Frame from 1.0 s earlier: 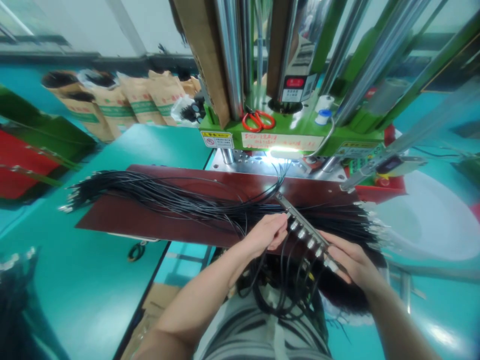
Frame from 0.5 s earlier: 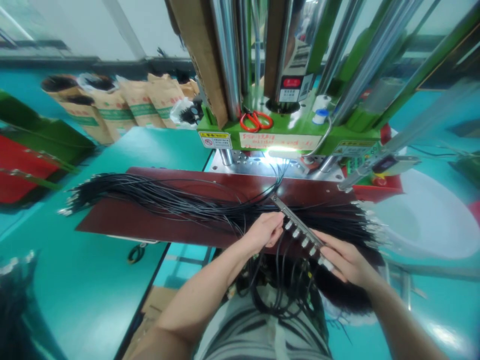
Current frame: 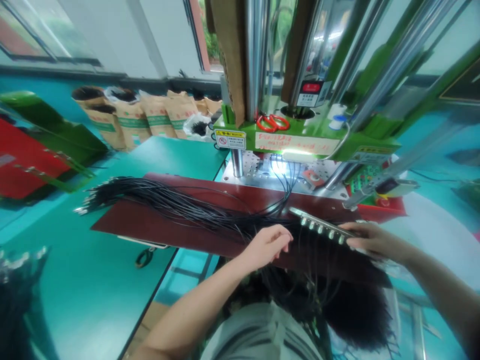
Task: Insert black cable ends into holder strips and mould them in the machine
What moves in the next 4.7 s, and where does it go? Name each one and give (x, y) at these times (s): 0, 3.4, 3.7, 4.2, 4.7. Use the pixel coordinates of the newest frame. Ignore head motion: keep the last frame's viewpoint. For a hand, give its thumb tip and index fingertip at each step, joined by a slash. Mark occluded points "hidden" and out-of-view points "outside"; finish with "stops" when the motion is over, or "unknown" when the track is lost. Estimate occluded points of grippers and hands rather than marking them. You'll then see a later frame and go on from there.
metal holder strip: (323, 224) hidden (292, 209) stops
metal holder strip: hidden (297, 163) (291, 170) (303, 187) (298, 191)
bunch of black cables: (315, 275) (310, 246) stops
bunch of black cables: (281, 203) (297, 206) (295, 250) (191, 146) (216, 170)
left hand: (290, 235)/(292, 240) (307, 187)/(310, 192) (311, 229)/(304, 241) (139, 113)/(150, 115) (203, 154)/(204, 156)
right hand: (346, 240)/(336, 231) (319, 154)/(319, 158) (316, 165)/(316, 168) (328, 188)/(327, 188) (325, 199)/(321, 196)

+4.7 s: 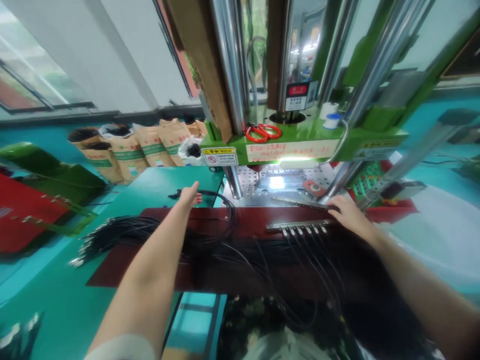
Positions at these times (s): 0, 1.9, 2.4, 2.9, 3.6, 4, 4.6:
bunch of black cables: (321, 275) (293, 205) (294, 210) stops
left hand: (199, 182)/(200, 183) (300, 187)/(303, 186) (276, 175)/(275, 178) (266, 181)/(267, 176) (275, 179)/(276, 178) (284, 177)/(281, 177) (283, 174)/(282, 171)

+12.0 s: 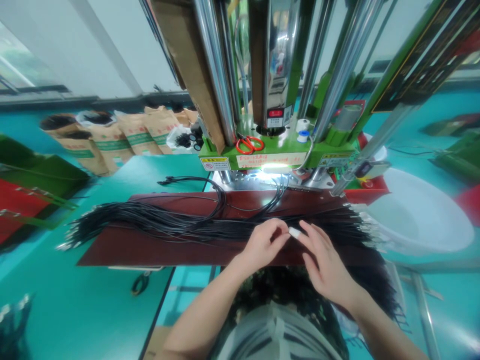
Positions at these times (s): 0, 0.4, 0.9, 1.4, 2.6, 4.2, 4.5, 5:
left hand: (288, 234)/(287, 235) (286, 233)/(284, 233) (286, 233)/(284, 237) (282, 237)/(287, 242) (281, 262)/(284, 262) (294, 307)/(295, 309) (294, 281)/(290, 284) (292, 275)/(288, 279)
right hand: (307, 252)/(302, 227) (305, 251)/(282, 240) (308, 250)/(279, 245) (310, 259)/(283, 255) (312, 333)/(291, 344) (309, 302)/(284, 310) (311, 305)/(285, 316) (306, 305)/(285, 318)

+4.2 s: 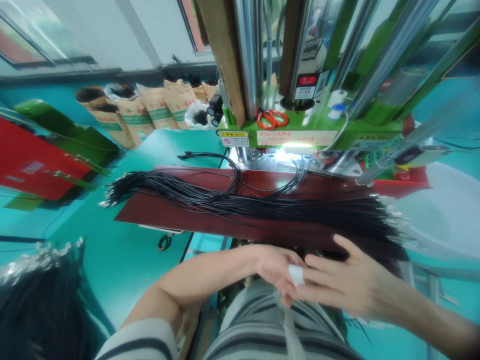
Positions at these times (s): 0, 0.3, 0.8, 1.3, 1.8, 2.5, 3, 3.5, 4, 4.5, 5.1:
bunch of black cables: hidden hidden hidden hidden hidden hidden hidden hidden hidden (359, 226) (341, 214)
left hand: (307, 285)/(306, 286) (311, 261)/(304, 264) (310, 256)/(304, 259) (311, 248)/(302, 254) (309, 237)/(305, 245) (307, 262)/(321, 254) (313, 259)/(317, 242) (324, 220)/(322, 194) (332, 202)/(321, 205) (330, 229)/(325, 230) (304, 207)/(310, 209)
right hand: (325, 283)/(297, 286) (326, 286)/(297, 290) (320, 285)/(298, 293) (325, 278)/(304, 275) (318, 272)/(299, 279) (327, 275)/(305, 272) (323, 264)/(302, 265) (360, 247)/(354, 234) (352, 245)/(346, 235) (426, 206)/(409, 189) (414, 213)/(395, 208)

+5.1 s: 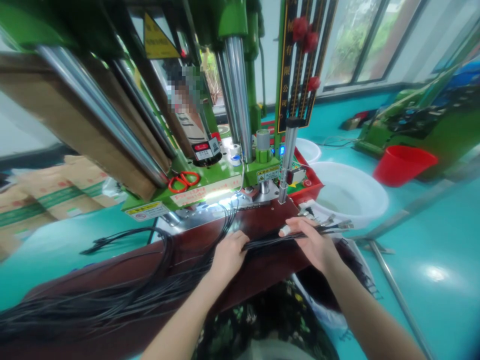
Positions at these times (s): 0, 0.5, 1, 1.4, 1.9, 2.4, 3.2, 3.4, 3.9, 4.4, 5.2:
metal holder strip: (257, 205) (257, 205) (257, 205) (257, 205) (257, 205) (257, 205) (257, 205) (246, 207) (254, 233) (255, 230) (260, 233)
bunch of black cables: (266, 241) (257, 248) (272, 305) (277, 279) (269, 287) (266, 294) (242, 281) (235, 288) (245, 284) (259, 280) (250, 278)
left hand: (243, 246)/(248, 245) (236, 243)/(240, 242) (256, 341)/(251, 327) (291, 268)/(285, 269) (260, 253)/(275, 266) (275, 259)/(282, 270) (244, 249)/(248, 258) (236, 254)/(240, 261) (256, 257)/(253, 265) (273, 259)/(270, 264) (260, 250)/(259, 258)
right hand: (299, 221)/(289, 222) (291, 224)/(277, 232) (278, 244)/(265, 244) (265, 248)/(256, 235) (259, 245)/(252, 251) (245, 245)/(240, 250) (251, 215)/(248, 213) (262, 208)/(257, 206) (268, 249)/(267, 250) (270, 250)/(264, 246) (274, 246)/(269, 238)

